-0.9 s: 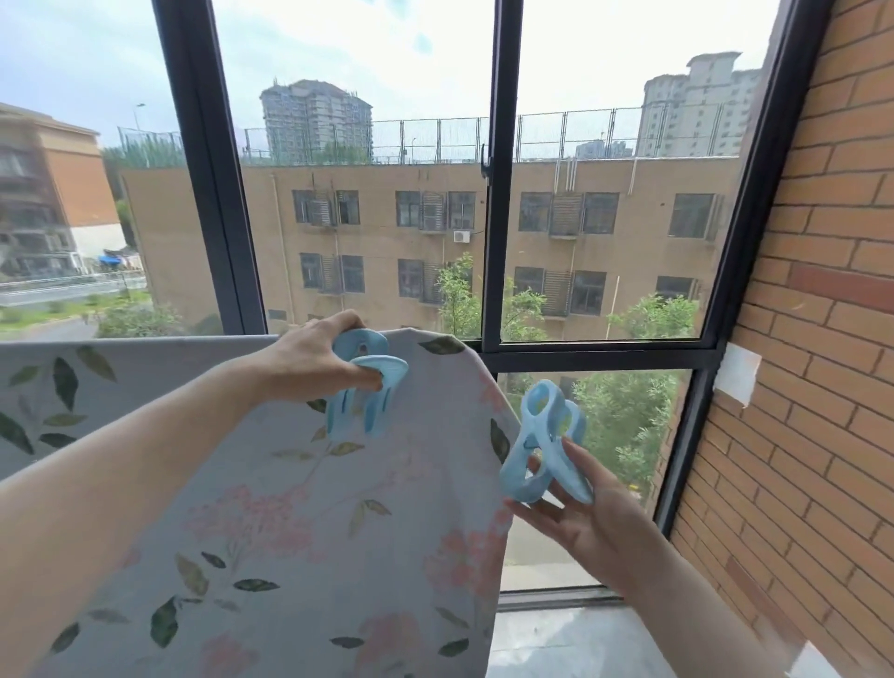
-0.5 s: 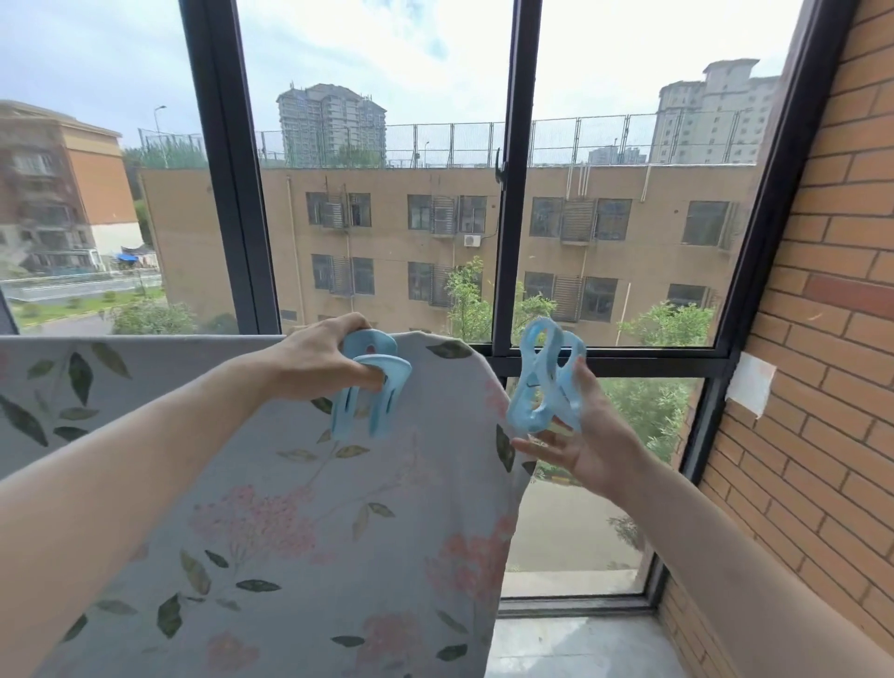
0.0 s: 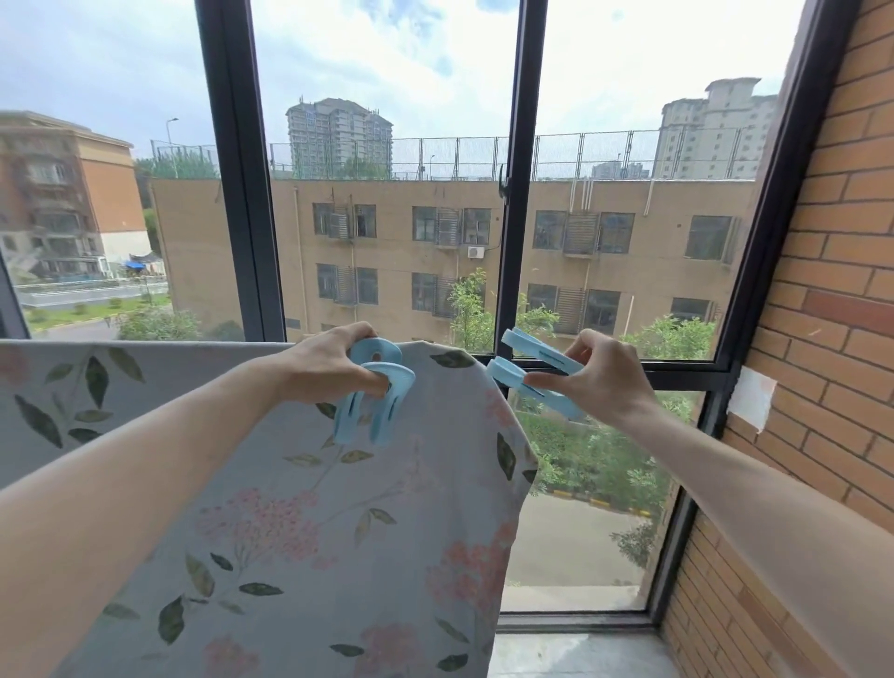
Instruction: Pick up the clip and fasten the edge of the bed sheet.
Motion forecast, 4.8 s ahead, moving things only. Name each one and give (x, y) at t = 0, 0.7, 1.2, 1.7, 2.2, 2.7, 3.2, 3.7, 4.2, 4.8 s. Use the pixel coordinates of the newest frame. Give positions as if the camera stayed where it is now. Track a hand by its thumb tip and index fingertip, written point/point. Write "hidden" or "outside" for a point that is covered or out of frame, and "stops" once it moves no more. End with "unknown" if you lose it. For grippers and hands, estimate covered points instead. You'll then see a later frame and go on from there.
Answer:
large light blue plastic clip: (538, 372) (510, 380) (493, 384) (503, 380) (541, 374) hidden hidden hidden hidden hidden
large light blue plastic clip: (374, 383) (377, 383) (373, 382) (386, 381) (335, 373) outside outside outside outside outside
left hand: (386, 385)/(383, 362) (386, 385)/(386, 361) (382, 383)/(379, 362) (405, 380)/(385, 363) (357, 384)/(341, 335) outside outside outside outside outside
right hand: (523, 379)/(569, 368) (534, 352)/(529, 351) (517, 360)/(512, 357) (519, 378)/(506, 348) (444, 401)/(433, 365) (88, 483)/(73, 427) outside outside outside outside

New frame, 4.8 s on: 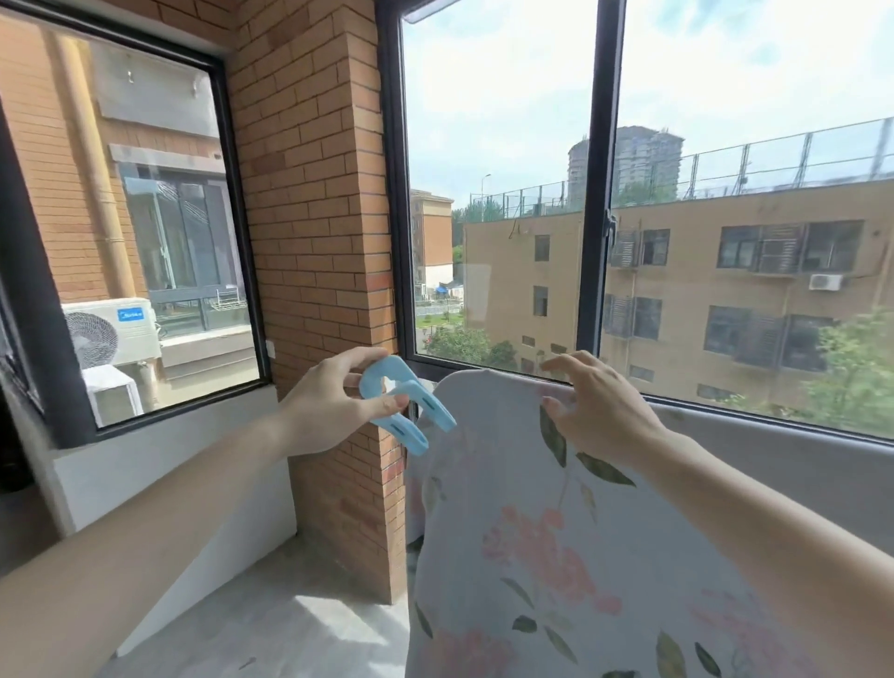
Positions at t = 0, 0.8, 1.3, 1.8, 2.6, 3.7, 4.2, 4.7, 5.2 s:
large light blue plastic clip: (404, 400) (439, 377) (436, 365) (465, 366) (472, 375) (444, 365) stops
drying rack draped with floral bed sheet: (719, 573) (719, 573) (719, 573) (719, 573) (719, 573) (719, 573) outside outside outside
left hand: (407, 393)/(393, 350) (394, 367)/(396, 330) (382, 348)/(368, 336) (401, 342)/(376, 344) (408, 362)/(387, 358) (483, 399)/(484, 354) (699, 445)/(676, 431) (726, 405)/(705, 410) (756, 367)/(743, 373)
right hand: (544, 395)/(538, 363) (543, 383)/(562, 402) (542, 384)/(561, 405) (539, 386)/(557, 407) (545, 386)/(565, 410) (592, 420)/(598, 386) outside outside outside

